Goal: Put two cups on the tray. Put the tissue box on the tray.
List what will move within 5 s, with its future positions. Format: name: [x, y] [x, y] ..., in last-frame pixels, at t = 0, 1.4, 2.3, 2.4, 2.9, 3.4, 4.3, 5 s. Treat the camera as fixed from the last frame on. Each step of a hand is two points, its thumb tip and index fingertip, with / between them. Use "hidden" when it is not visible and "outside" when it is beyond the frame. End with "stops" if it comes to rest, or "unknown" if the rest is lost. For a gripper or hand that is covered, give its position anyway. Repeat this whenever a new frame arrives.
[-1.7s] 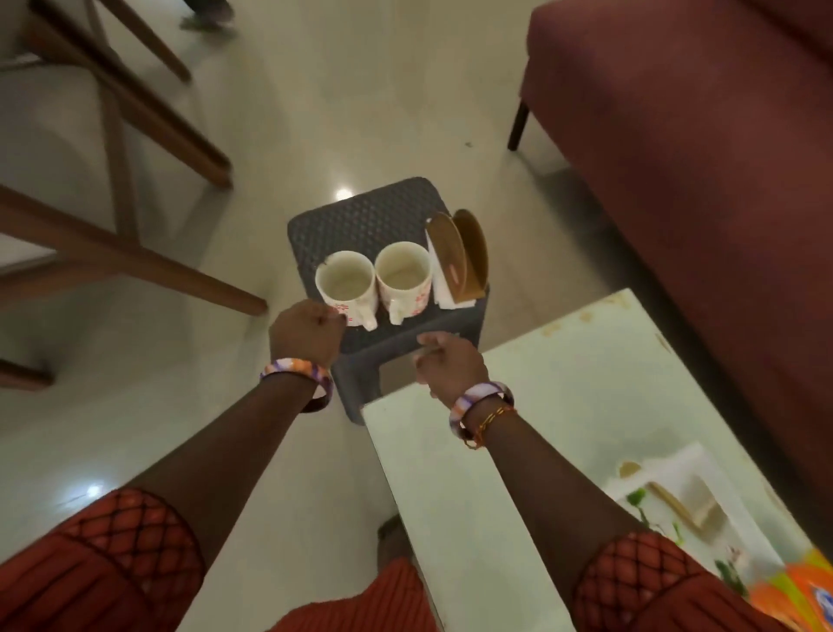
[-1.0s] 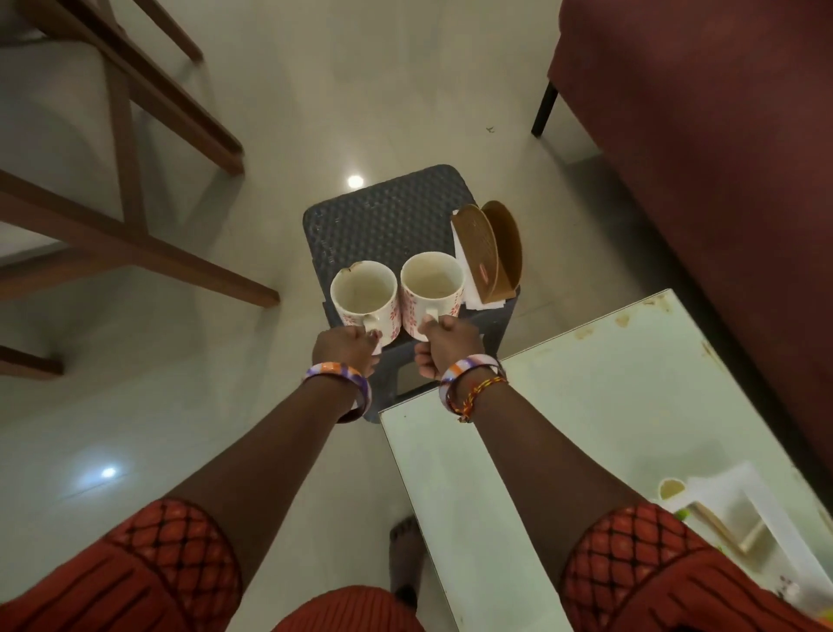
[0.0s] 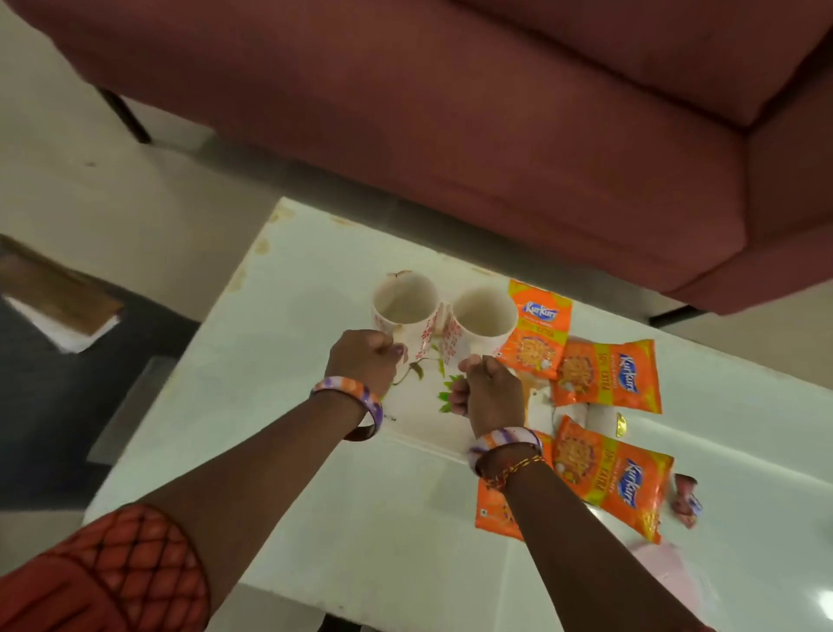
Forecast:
white mug with red flowers: [406, 310] [427, 307] stops
brown wooden tissue holder: [55, 287] [55, 287] [55, 287] [57, 278] outside outside outside outside
white folded tissues: [62, 331] [62, 331] [62, 331] [62, 331] [62, 331] [43, 305] outside outside
left hand: [398, 345]/[398, 362] [384, 408]/[391, 397] [21, 351]/[29, 343] [12, 350]/[13, 340] outside outside outside outside
right hand: [470, 359]/[456, 369] [414, 418]/[403, 412] [26, 315]/[82, 260] [34, 306]/[63, 280] outside [61, 333]/[82, 325] outside [9, 373]/[49, 335]

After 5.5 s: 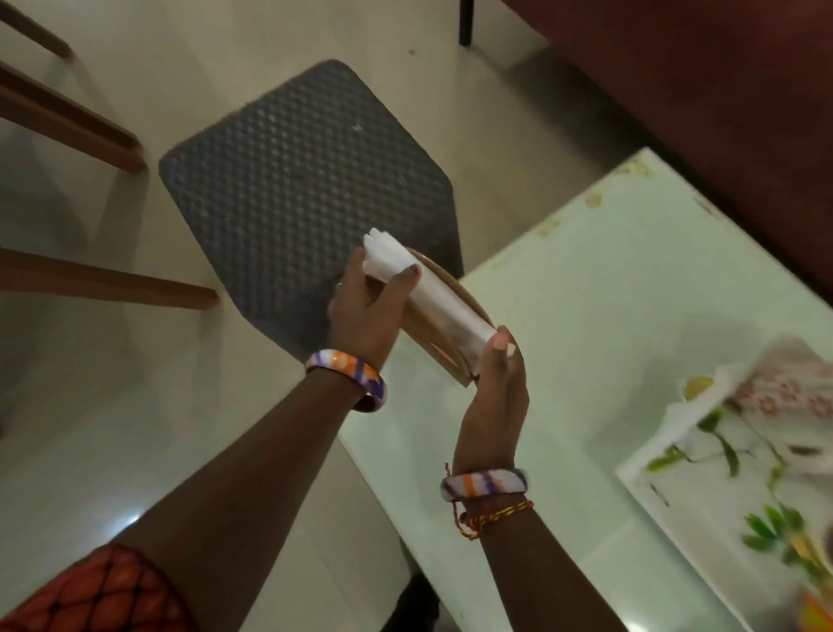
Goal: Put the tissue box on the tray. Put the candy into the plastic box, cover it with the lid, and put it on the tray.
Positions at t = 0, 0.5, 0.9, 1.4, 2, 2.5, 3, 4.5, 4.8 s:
brown wooden tissue holder: [440, 319] [769, 569] [736, 565] stops
white folded tissues: [433, 295] [791, 558] [756, 552] [743, 540] stops
left hand: [413, 264]/[384, 234] [826, 564]/[695, 429] [787, 555]/[706, 473] outside outside outside outside outside outside
right hand: [498, 336]/[497, 315] [829, 609]/outside [799, 593]/outside outside outside outside outside outside outside

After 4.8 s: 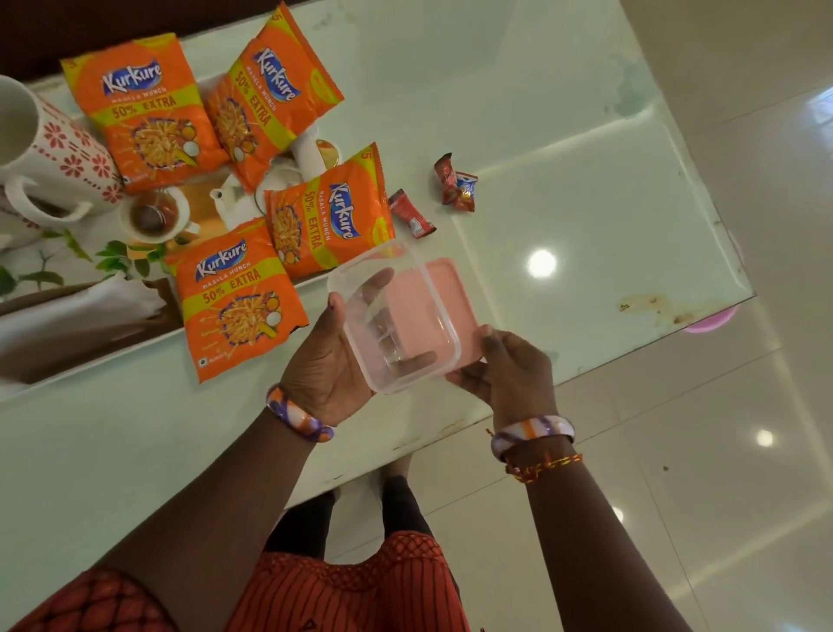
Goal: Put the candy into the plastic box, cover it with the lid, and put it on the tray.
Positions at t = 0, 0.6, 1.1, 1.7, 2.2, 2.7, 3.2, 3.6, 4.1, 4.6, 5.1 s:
clear plastic box: [393, 319] [378, 329] [381, 336] [376, 333] [377, 335] [369, 335] [369, 337] [356, 343] [368, 344] [396, 346] [368, 341]
pink plastic lid: [427, 317] [391, 334] [390, 342] [387, 339] [388, 341] [393, 344] [486, 276] [386, 327] [381, 338] [396, 372] [371, 338]
pair of red and blue wrapped candies: [456, 184] [447, 171] [362, 262] [365, 330] [366, 332] [364, 339] [357, 341] hidden hidden hidden hidden
red wrapped candy: [411, 214] [411, 214] [411, 214] [411, 214] [430, 223] [372, 336] [365, 336] hidden hidden hidden hidden
left hand: [345, 300]/[406, 270] [333, 322]/[380, 290] [343, 308]/[381, 290] [339, 323]/[373, 296] [342, 329]/[374, 297] [319, 327]/[369, 301] [332, 338]/[357, 298] [343, 328]/[361, 291] [344, 339]/[357, 308] [387, 246]/[389, 304] [248, 224]/[326, 294]
right hand: [483, 330]/[468, 337] [455, 208]/[430, 180] [374, 295]/[351, 271] [441, 221]/[421, 187] [425, 243]/[418, 228] [429, 274]/[418, 279] [492, 275]/[485, 259] [410, 299]/[409, 278] [388, 314]/[397, 297] [404, 372]/[401, 311] [392, 343]/[385, 319]

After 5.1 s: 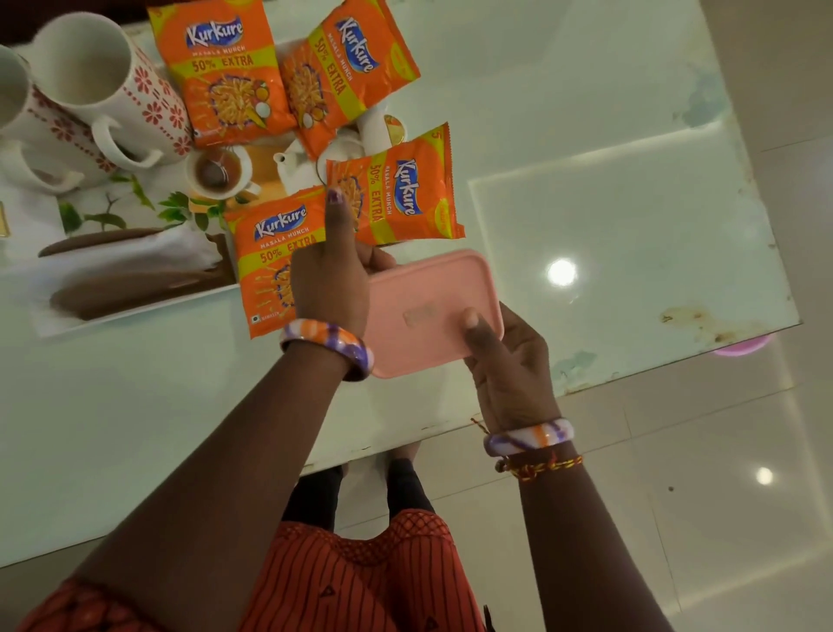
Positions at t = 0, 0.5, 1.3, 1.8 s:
clear plastic box: [424, 317] [438, 307] [279, 144] [253, 156]
pink plastic lid: [427, 314] [429, 337] [274, 134] [248, 147]
left hand: [327, 186]/[390, 266] [434, 308]/[441, 236] [259, 190]/[243, 184] [217, 176]/[202, 178]
right hand: [460, 318]/[442, 297] [447, 340]/[449, 265] [320, 153]/[307, 160] [279, 149]/[296, 108]

